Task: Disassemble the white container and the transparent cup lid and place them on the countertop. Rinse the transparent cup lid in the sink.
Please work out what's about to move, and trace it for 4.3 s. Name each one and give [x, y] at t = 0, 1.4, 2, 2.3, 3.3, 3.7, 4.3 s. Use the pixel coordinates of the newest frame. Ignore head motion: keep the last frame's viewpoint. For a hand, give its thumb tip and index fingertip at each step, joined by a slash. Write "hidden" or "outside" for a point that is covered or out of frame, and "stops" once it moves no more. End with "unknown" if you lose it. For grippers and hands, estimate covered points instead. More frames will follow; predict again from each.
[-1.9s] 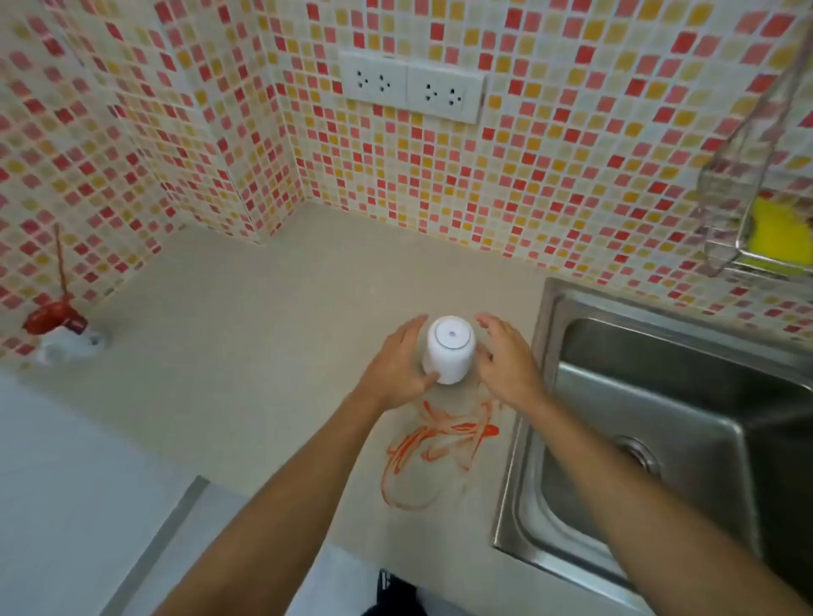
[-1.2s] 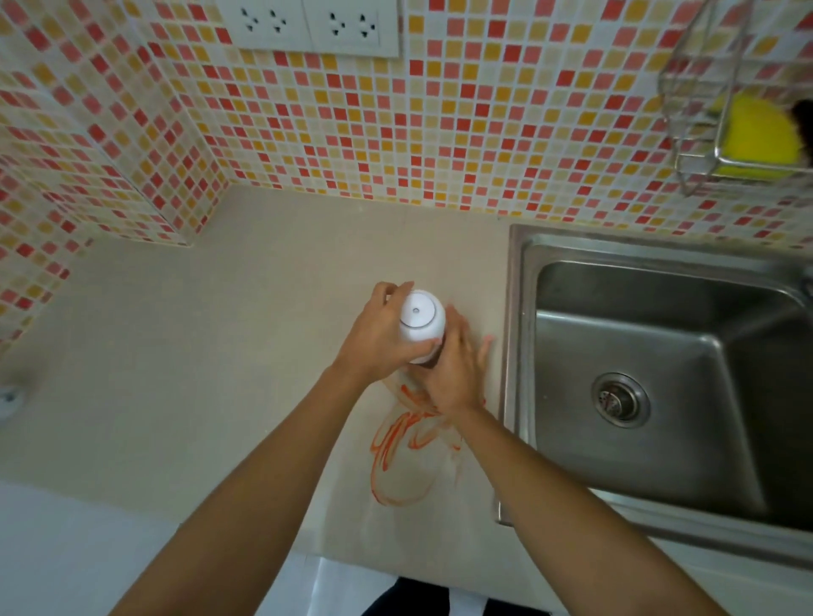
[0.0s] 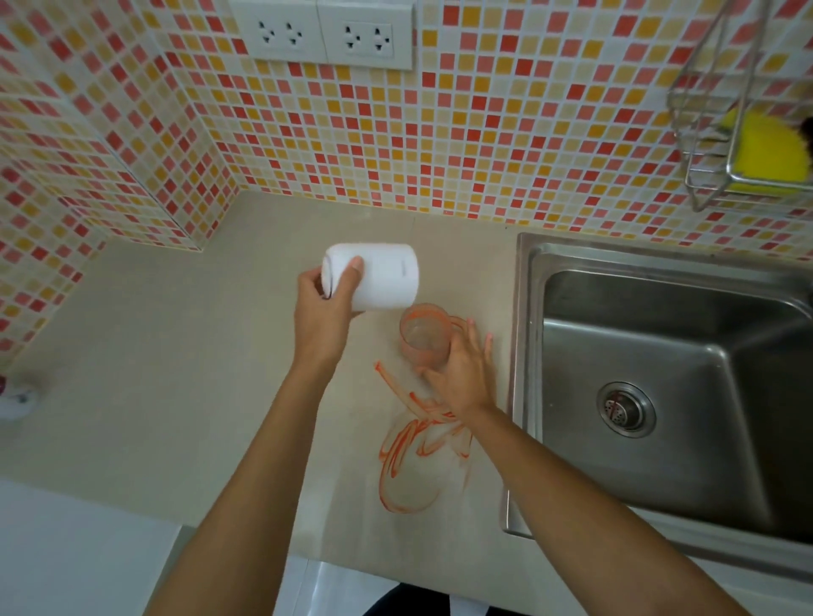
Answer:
white cylindrical container: [371, 276] [321, 348] [321, 359] stops
transparent cup lid: [426, 334] [427, 334] [427, 334] [426, 335] [590, 410] [676, 448] [640, 440]
left hand: [356, 262]/[336, 267] [350, 373]/[311, 339] [354, 395]/[310, 348] [303, 400]/[246, 361] [590, 448]/[585, 384] [693, 496]/[670, 422] [638, 471]/[649, 415]
right hand: [415, 366]/[448, 323] [410, 361]/[448, 315] [410, 359]/[448, 316] [407, 358]/[448, 314] [578, 448]/[599, 378] [725, 493]/[694, 442] [745, 506]/[735, 514]

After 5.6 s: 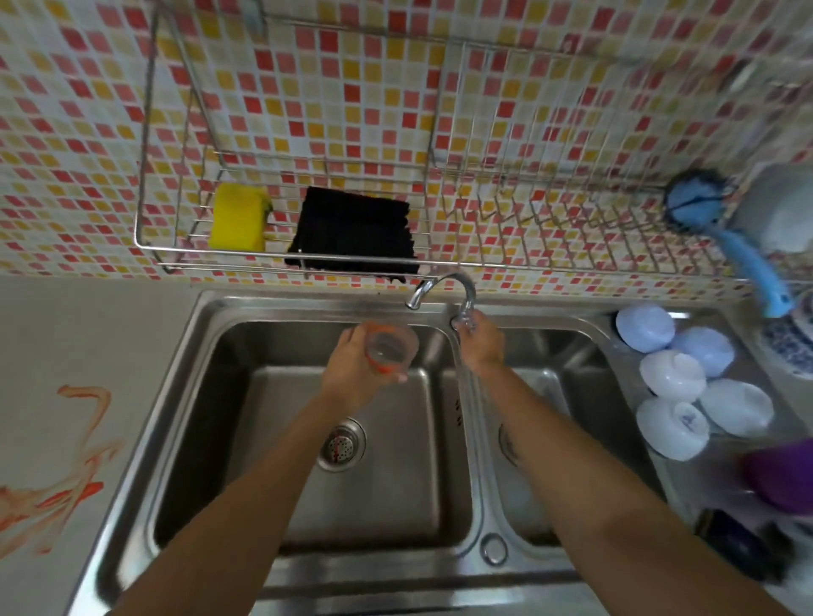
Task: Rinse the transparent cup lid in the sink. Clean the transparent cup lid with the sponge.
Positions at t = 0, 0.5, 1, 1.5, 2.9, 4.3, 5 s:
transparent cup lid: [390, 348] [398, 335] [412, 343] [419, 335] [414, 345] [325, 423] [223, 359]
chrome faucet handle: [464, 323] [448, 327] [455, 329] [458, 325] stops
left hand: [407, 381]/[384, 330] [414, 364]/[390, 313] [428, 371]/[404, 321] [437, 359]/[409, 318] [432, 370]/[404, 328] [331, 447]/[328, 397] [250, 384]/[206, 324]
right hand: [462, 321]/[464, 316] [444, 339]/[437, 335] [453, 332]/[449, 331] [460, 329]/[453, 328] [461, 393]/[473, 373] [457, 404]/[470, 381] [234, 213]/[233, 179]

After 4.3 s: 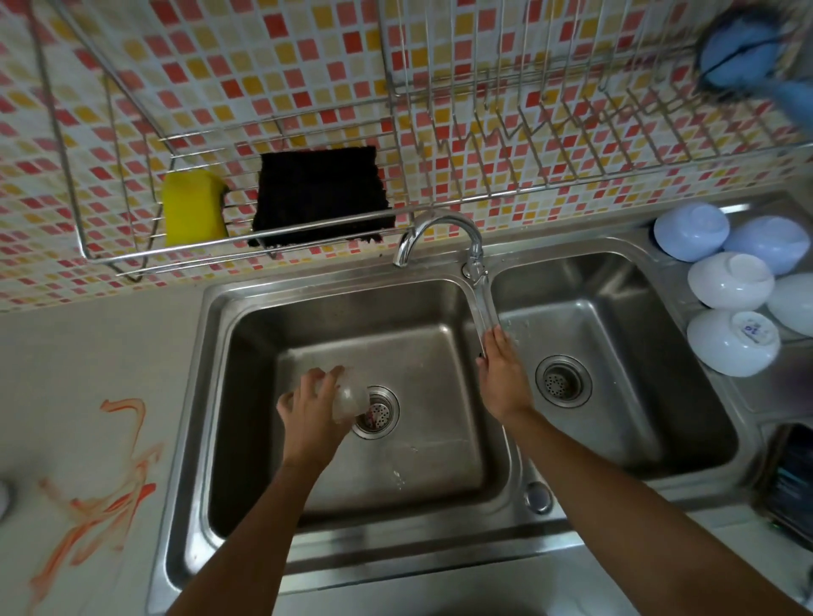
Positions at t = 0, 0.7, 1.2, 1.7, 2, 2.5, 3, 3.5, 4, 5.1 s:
transparent cup lid: [346, 398] [207, 360] [171, 382] [241, 358] [284, 344] [293, 345] [294, 339] [301, 344] [299, 357] [295, 350]
yellow sponge: [194, 208] [194, 208] [182, 199] [282, 355] [299, 364] [313, 374] [321, 351] [339, 329] [333, 351] [318, 339]
left hand: [356, 420]/[343, 372] [240, 381]/[180, 328] [200, 403]/[146, 346] [254, 389]/[226, 332] [286, 371]/[271, 318] [295, 378]/[283, 317] [311, 381]/[286, 304] [305, 387]/[298, 311] [303, 399]/[305, 322] [300, 386]/[298, 316]
right hand: [480, 355]/[491, 329] [162, 204]/[153, 164] [158, 208]/[167, 180] [274, 380]/[245, 339] [308, 387]/[278, 360] [322, 395]/[283, 370] [321, 371]/[304, 361] [371, 358]/[327, 342] [363, 368]/[325, 357] [334, 361]/[307, 354]

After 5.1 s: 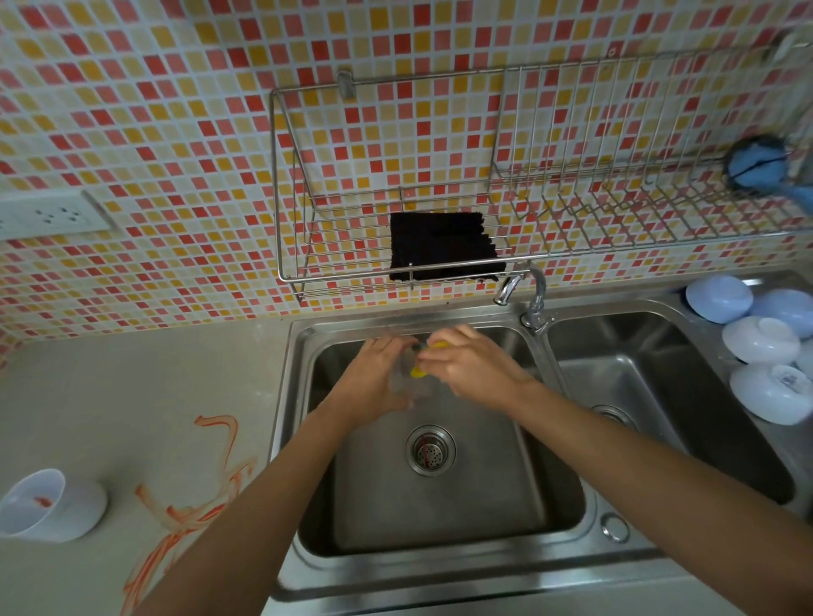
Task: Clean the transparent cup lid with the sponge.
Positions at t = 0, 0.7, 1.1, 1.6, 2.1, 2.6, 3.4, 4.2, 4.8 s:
transparent cup lid: [412, 368] [406, 362] [404, 343] [403, 363] [404, 372] [395, 343] [393, 364] [395, 350] [385, 338]
yellow sponge: [426, 362] [418, 382] [416, 357] [420, 358] [421, 376] [405, 360] [405, 384] [404, 368] [408, 341]
left hand: [414, 400]/[415, 339] [404, 394]/[417, 330] [422, 377]/[393, 308] [403, 395]/[408, 334] [404, 402]/[414, 340] [404, 375]/[391, 306] [395, 393]/[401, 335] [410, 386]/[387, 317] [394, 370]/[385, 308]
right hand: [444, 380]/[423, 372] [436, 384]/[422, 377] [430, 356]/[423, 356] [441, 364]/[418, 359] [447, 383]/[423, 377] [420, 355]/[416, 358] [426, 399]/[396, 386] [420, 367]/[414, 368] [425, 355]/[403, 343]

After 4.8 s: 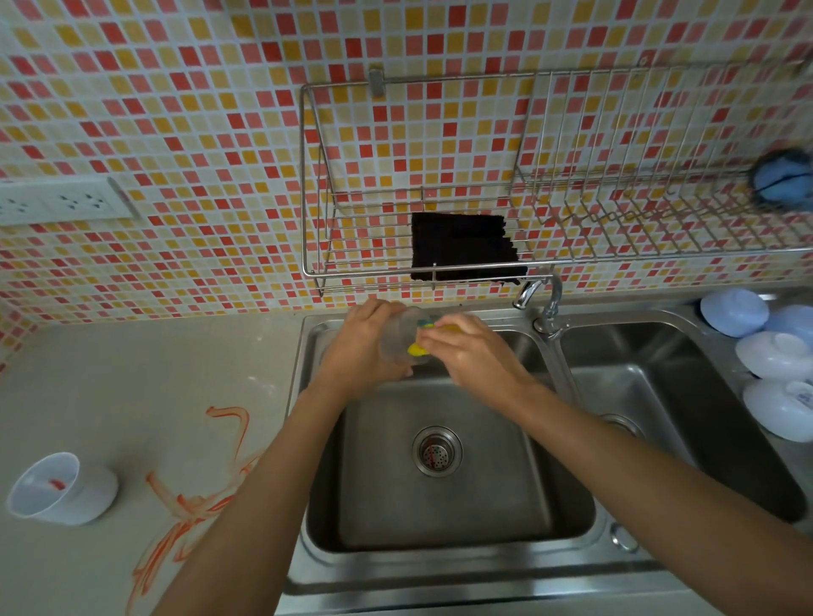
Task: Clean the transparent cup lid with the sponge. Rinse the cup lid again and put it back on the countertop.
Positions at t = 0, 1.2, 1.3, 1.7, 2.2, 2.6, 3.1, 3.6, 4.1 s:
transparent cup lid: [404, 337] [390, 356] [386, 355] [363, 363] [340, 349] [341, 348] [344, 350] [449, 355] [517, 331]
yellow sponge: [424, 340] [435, 378] [435, 367] [431, 373] [397, 303] [372, 226] [357, 232] [366, 244] [366, 244]
left hand: [412, 369]/[405, 307] [389, 376]/[385, 324] [386, 377]/[379, 324] [372, 390]/[350, 331] [354, 378]/[326, 318] [355, 377]/[330, 317] [358, 380]/[337, 321] [456, 387]/[451, 332] [538, 358]/[509, 312]
right hand: [442, 355]/[421, 342] [437, 376]/[426, 357] [437, 371]/[428, 354] [422, 370]/[431, 365] [377, 300]/[388, 290] [353, 221]/[365, 215] [347, 219]/[357, 217] [557, 340]/[558, 338] [558, 334]/[548, 314]

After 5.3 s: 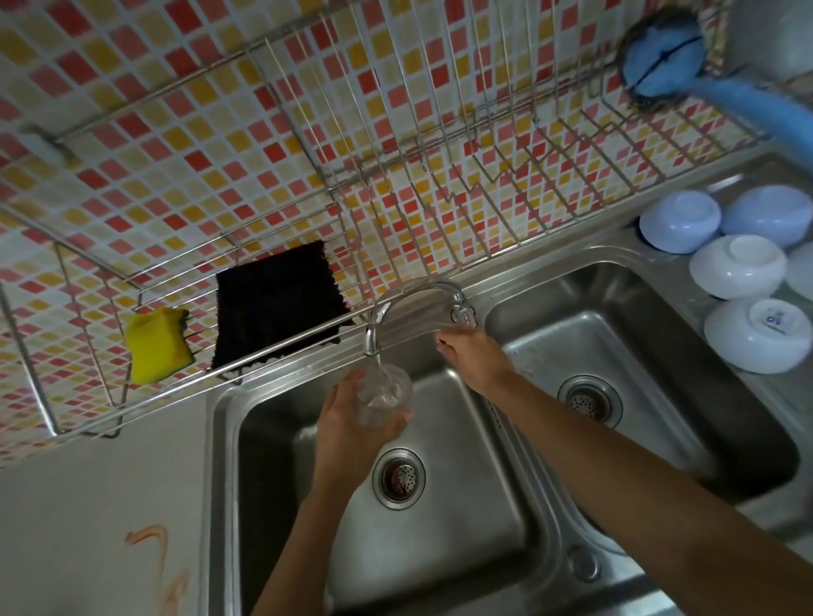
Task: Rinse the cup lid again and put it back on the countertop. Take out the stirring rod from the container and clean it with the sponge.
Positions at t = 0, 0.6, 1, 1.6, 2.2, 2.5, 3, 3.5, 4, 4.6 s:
transparent cup lid: [382, 392] [391, 398] [391, 434] [349, 468] [243, 563] outside outside [39, 613] outside outside
left hand: [409, 418]/[368, 369] [417, 425]/[381, 369] [413, 458]/[384, 406] [367, 519]/[377, 467] [359, 585]/[348, 526] [222, 608]/[160, 588] [68, 609]/[13, 615] [93, 593]/[32, 592] outside outside
right hand: [443, 345]/[447, 352] [450, 332]/[449, 334] [468, 324]/[465, 319] [477, 420]/[480, 391] [436, 481]/[441, 441] [367, 511]/[377, 478] [239, 535]/[249, 506] [236, 535]/[250, 506] [12, 599]/[10, 590] outside

